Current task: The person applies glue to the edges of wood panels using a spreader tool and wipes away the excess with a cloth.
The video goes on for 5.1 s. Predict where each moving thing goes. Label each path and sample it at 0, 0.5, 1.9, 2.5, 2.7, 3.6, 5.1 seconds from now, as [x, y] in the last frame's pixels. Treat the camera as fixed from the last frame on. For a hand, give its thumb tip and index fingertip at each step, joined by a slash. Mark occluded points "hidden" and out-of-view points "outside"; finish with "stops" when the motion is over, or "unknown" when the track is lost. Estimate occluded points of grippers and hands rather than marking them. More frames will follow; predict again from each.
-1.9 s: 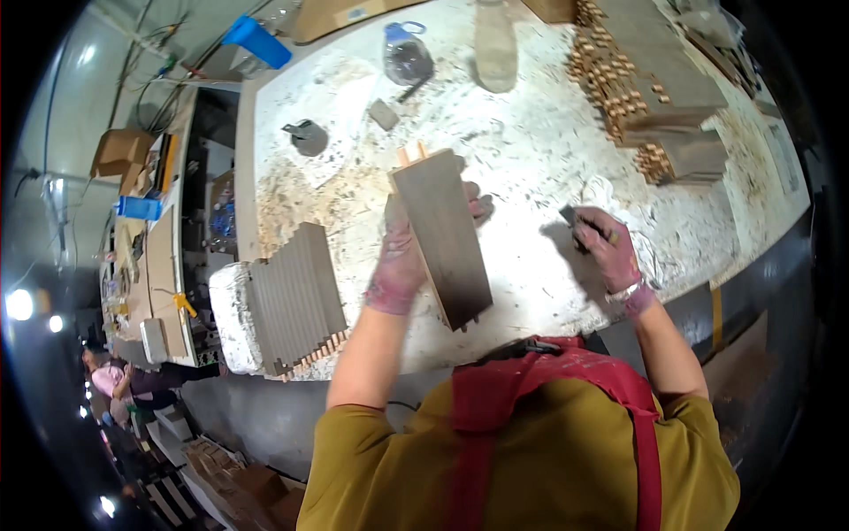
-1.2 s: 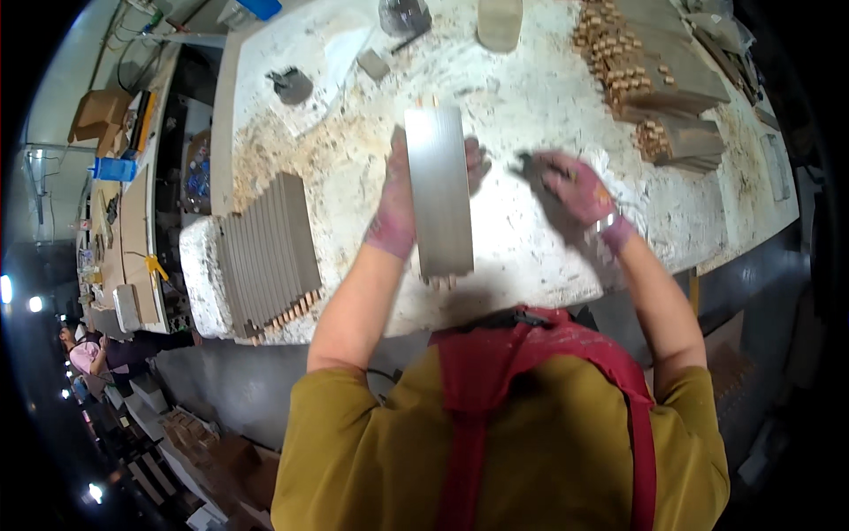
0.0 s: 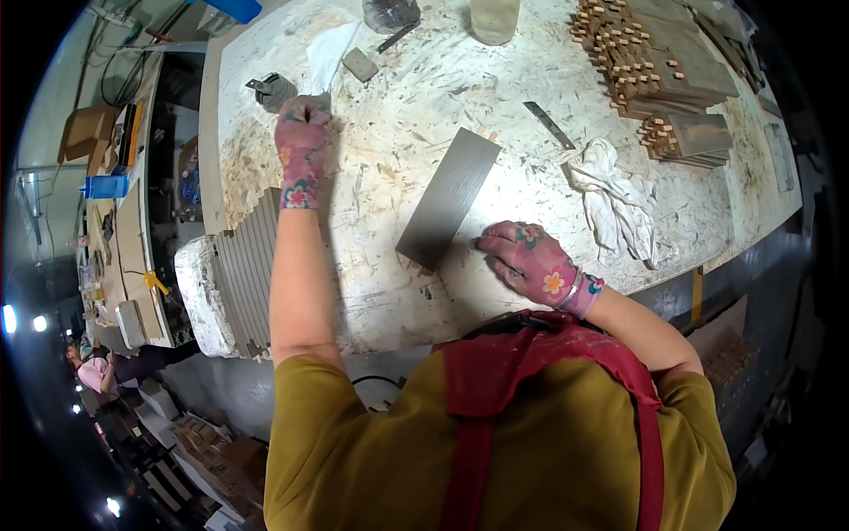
grey wood panel with dowels: [448, 198] [445, 202] hidden [479, 230] [486, 226] [478, 224] [476, 222]
flat metal blade: [548, 125] [548, 125] [548, 125] [548, 125] [554, 116] [478, 276] [557, 112]
left hand: [319, 115]/[316, 104] [347, 117]/[353, 108] [419, 227]/[431, 192] [438, 220]/[448, 186] [443, 226]/[451, 193] [481, 234]/[489, 191] [489, 279]/[488, 219]
right hand: [496, 260]/[482, 248] [497, 198]/[466, 167] unknown

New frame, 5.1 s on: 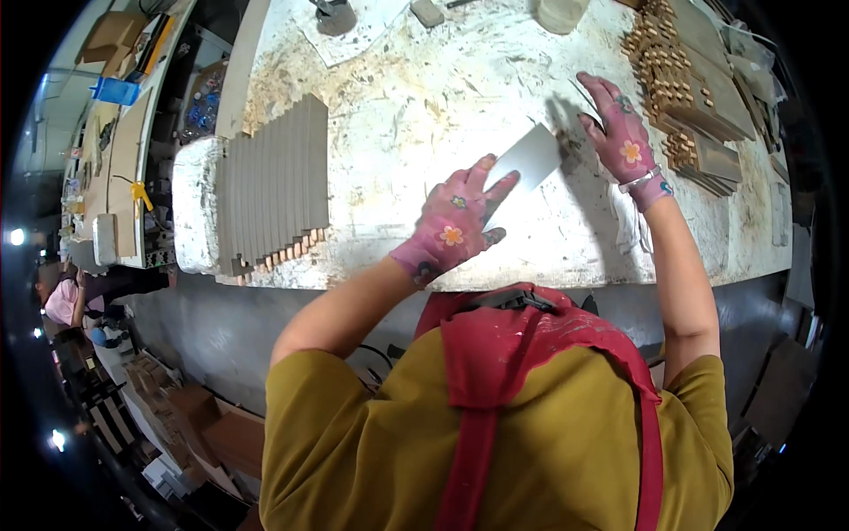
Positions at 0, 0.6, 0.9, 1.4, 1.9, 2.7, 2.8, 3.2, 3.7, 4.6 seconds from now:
grey wood panel with dowels: [504, 177] [459, 155] [475, 166] [323, 170] [328, 188] stops
grey wood panel with dowels: [718, 158] [718, 158] [718, 158] [718, 158] [718, 158] [719, 159] [732, 191] [711, 244] [676, 231] [677, 230]
flat metal blade: [589, 101] [578, 55] stops
crumpled white cloth: [629, 216] [629, 216] [628, 169] [626, 171] [630, 185] [687, 292] [704, 314] [683, 230] [691, 241] [639, 215]
left hand: [505, 238]/[515, 177] [406, 157]/[463, 171] [436, 191]/[469, 179] [333, 200]/[320, 170] [312, 133]/[296, 115] [674, 159]/[692, 118] [690, 189]/[714, 147] [666, 244]/[687, 191] [636, 243]/[639, 187] [626, 238]/[640, 194]
right hand: [587, 112]/[582, 77] [573, 159]/[574, 136] [612, 195]/[616, 164] [612, 207]/[614, 173] [611, 205]/[629, 170] [699, 286]/[697, 274] [716, 305]/[717, 296] [678, 230]/[686, 214] [678, 228]/[687, 215] [637, 241]/[646, 215]

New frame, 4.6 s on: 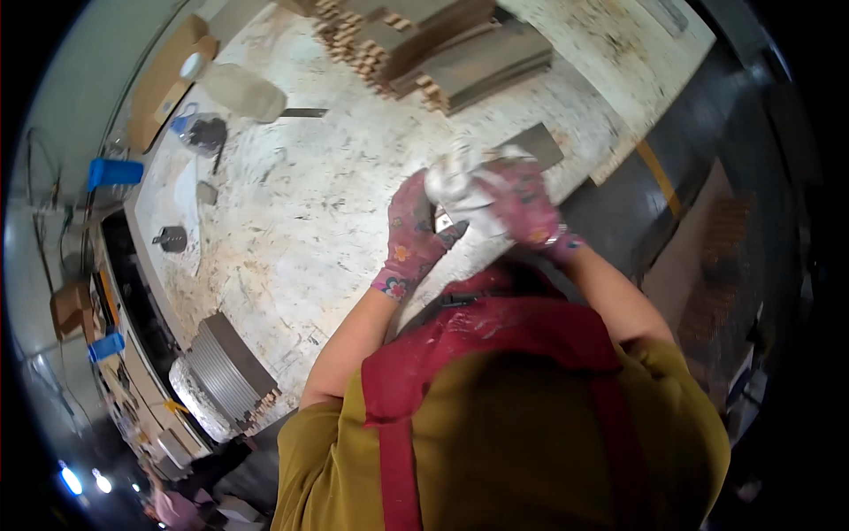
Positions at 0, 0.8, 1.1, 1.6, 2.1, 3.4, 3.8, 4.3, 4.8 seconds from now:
grey wood panel with dowels: [501, 173] [370, 228] [365, 229] stops
crumpled white cloth: [467, 186] [468, 161] stops
thin applicator stick: hidden hidden [205, 213] [258, 221] [293, 241] [301, 242] [302, 241] stops
left hand: [465, 221]/[441, 174] [190, 235]/[187, 230] [210, 219]/[204, 224] [265, 217]/[271, 207] [295, 246]/[297, 235] [301, 241]/[295, 241] [303, 238]/[298, 239] [307, 240]/[299, 239] [310, 235]/[302, 236]
right hand: [497, 201]/[479, 176] [412, 241]/[384, 193] [407, 244]/[380, 198] [402, 250]/[377, 201] [400, 244]/[375, 199] stops

